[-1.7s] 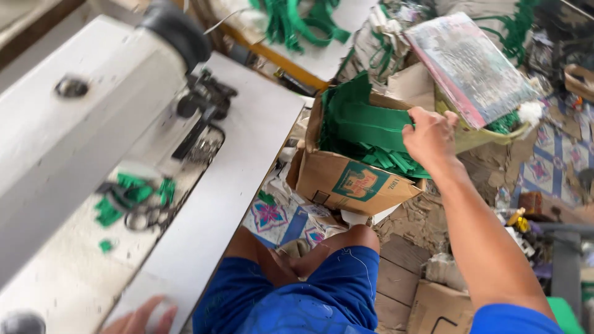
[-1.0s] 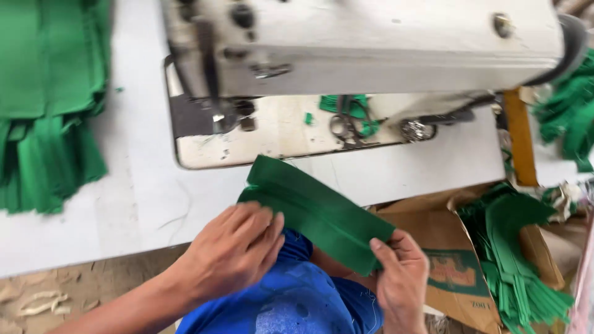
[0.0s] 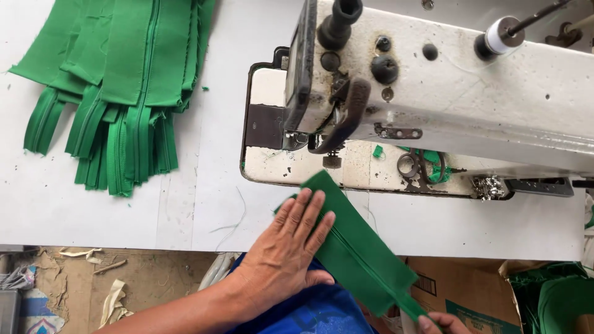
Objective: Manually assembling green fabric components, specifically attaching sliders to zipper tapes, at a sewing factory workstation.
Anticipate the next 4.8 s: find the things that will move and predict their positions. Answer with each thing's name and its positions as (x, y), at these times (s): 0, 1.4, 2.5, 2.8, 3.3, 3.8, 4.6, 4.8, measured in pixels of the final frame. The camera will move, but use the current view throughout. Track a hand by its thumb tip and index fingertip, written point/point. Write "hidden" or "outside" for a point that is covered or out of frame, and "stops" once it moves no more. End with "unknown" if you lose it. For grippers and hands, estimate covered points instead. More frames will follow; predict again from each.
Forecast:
green fabric zipper panel: (355, 247) (394, 238) (371, 229) (393, 241) (393, 241) (382, 237) (352, 199) (341, 194)
left hand: (336, 282)/(333, 210) (455, 213)/(451, 207) (431, 206)/(426, 200) (455, 213)/(450, 207) (452, 213)/(447, 205) (447, 210)/(444, 203) (465, 239)/(469, 237) (465, 233)/(469, 232)
right hand: (421, 313)/(425, 310) (380, 310)/(387, 316) outside (362, 280)/(367, 296) outside/(392, 314) outside (470, 290)/(478, 286) (477, 208)/(481, 208)

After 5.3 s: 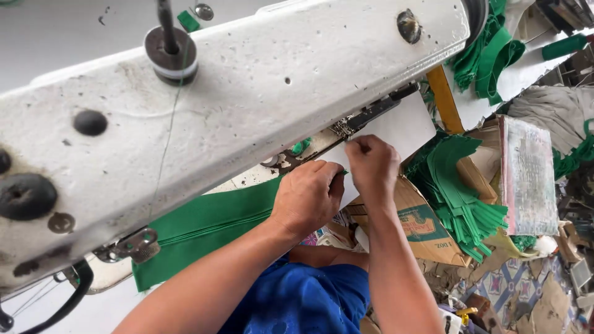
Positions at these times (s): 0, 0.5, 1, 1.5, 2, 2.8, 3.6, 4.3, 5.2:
green fabric zipper panel: (212, 228) (251, 211) (337, 198) (288, 203) (288, 206) (251, 235) (240, 231) stops
small metal zipper slider: (347, 140) (356, 187) (348, 197) (348, 198) (347, 202) (367, 205) (368, 202) (356, 202) (377, 179)
left hand: (340, 177)/(340, 175) (339, 186)/(344, 178) (339, 201)/(340, 199) (348, 211)/(353, 199) (357, 207)/(353, 203) (367, 203)/(367, 201) (358, 202)/(361, 192) (358, 208)/(358, 205) (356, 191)/(352, 193)
right hand: (351, 147)/(349, 150) (367, 189)/(360, 183) (354, 198)/(352, 191) (356, 197)/(353, 196) (351, 203)/(347, 197) (367, 206)/(369, 201) (372, 209)/(372, 200) (360, 204)/(356, 202) (377, 187)/(379, 173)

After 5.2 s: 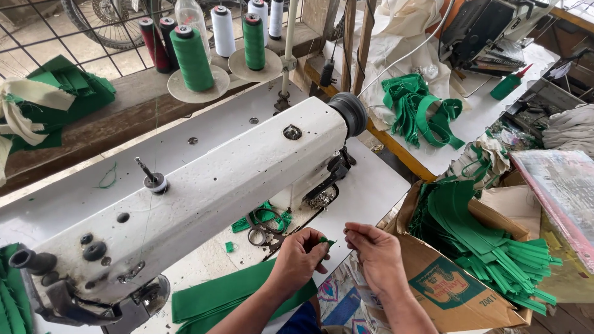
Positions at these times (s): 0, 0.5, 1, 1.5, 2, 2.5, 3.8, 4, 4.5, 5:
small metal zipper slider: (346, 231) (341, 237) (343, 239) (335, 244) (335, 244) (337, 245) (331, 239) (331, 239) (330, 243) (326, 243)
right hand: (347, 238)/(347, 226) (340, 240)/(340, 234) (341, 243)/(347, 228) (337, 246)/(342, 233) (338, 246)/(341, 234) (339, 249)/(339, 236) (333, 244)/(334, 236) (334, 242)/(335, 238) (333, 241)/(330, 238) (331, 241)/(328, 239)

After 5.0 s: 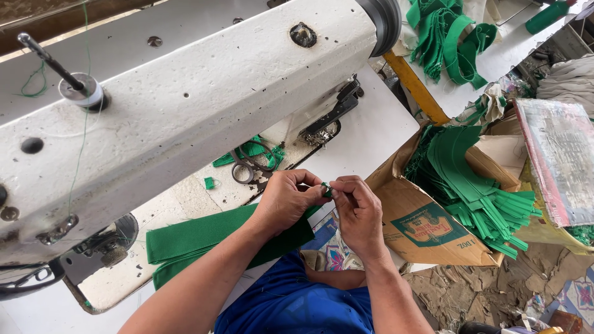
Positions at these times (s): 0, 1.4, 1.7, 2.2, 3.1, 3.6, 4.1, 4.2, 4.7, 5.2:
green fabric zipper panel: (217, 241) (210, 243) (212, 239) (210, 240) (213, 241) (214, 241) (216, 241) (216, 242) (220, 240) (195, 255)
small metal zipper slider: (328, 189) hidden hidden (328, 186) (326, 188) (329, 191) (331, 191) (331, 190) (321, 198) (313, 205)
left hand: (329, 193)/(326, 192) (324, 191)/(324, 194) (319, 184)/(319, 190) (324, 181)/(326, 185) (324, 182)/(328, 184) (323, 184)/(325, 186) (328, 186)/(328, 188) (328, 187)/(328, 190) (324, 183)/(328, 185) (290, 234)/(287, 229)
right hand: (334, 187)/(331, 185) (330, 195)/(326, 195) (329, 194)/(321, 183) (332, 186)/(331, 182) (329, 190)/(329, 188) (321, 198)/(332, 187) (336, 192)/(334, 190) (336, 191)/(334, 191) (337, 189)/(332, 185) (321, 208)/(321, 199)

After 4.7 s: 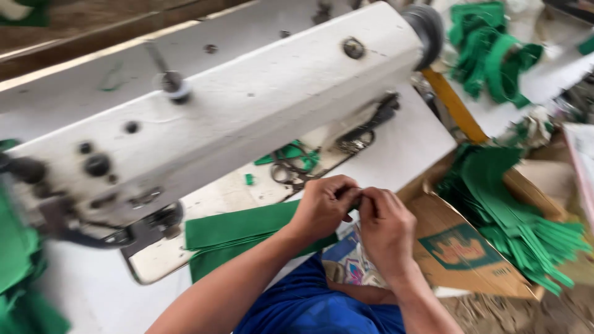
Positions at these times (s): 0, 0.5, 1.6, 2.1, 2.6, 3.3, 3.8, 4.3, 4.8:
green fabric zipper panel: (251, 235) (228, 246) (209, 232) (217, 235) (220, 227) (188, 246) (191, 246) (184, 250) (187, 245)
left hand: (354, 190)/(357, 193) (317, 236)/(314, 231) (313, 243)/(311, 239) (323, 227)/(319, 220) (317, 240)/(307, 230) (305, 238)/(298, 236) (304, 234)/(295, 229) (299, 228)/(301, 236) (307, 230)/(305, 227)
right hand: (366, 198)/(362, 193) (348, 215)/(349, 206) (324, 233)/(321, 238) unknown

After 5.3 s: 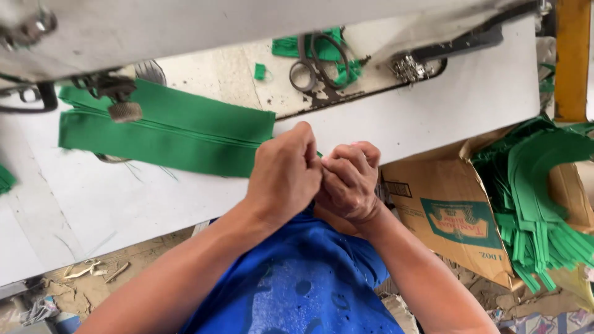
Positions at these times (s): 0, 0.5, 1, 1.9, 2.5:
green fabric zipper panel: (172, 131) (160, 141) stops
left hand: (313, 158)/(306, 156) (306, 174)/(304, 174) (310, 176)/(311, 181) (306, 175)/(303, 186) (303, 193)/(293, 192)
right hand: (309, 175)/(321, 174) (315, 176)/(319, 175) (322, 172)/(322, 175) (331, 180)/(326, 177) (324, 173)/(323, 162)

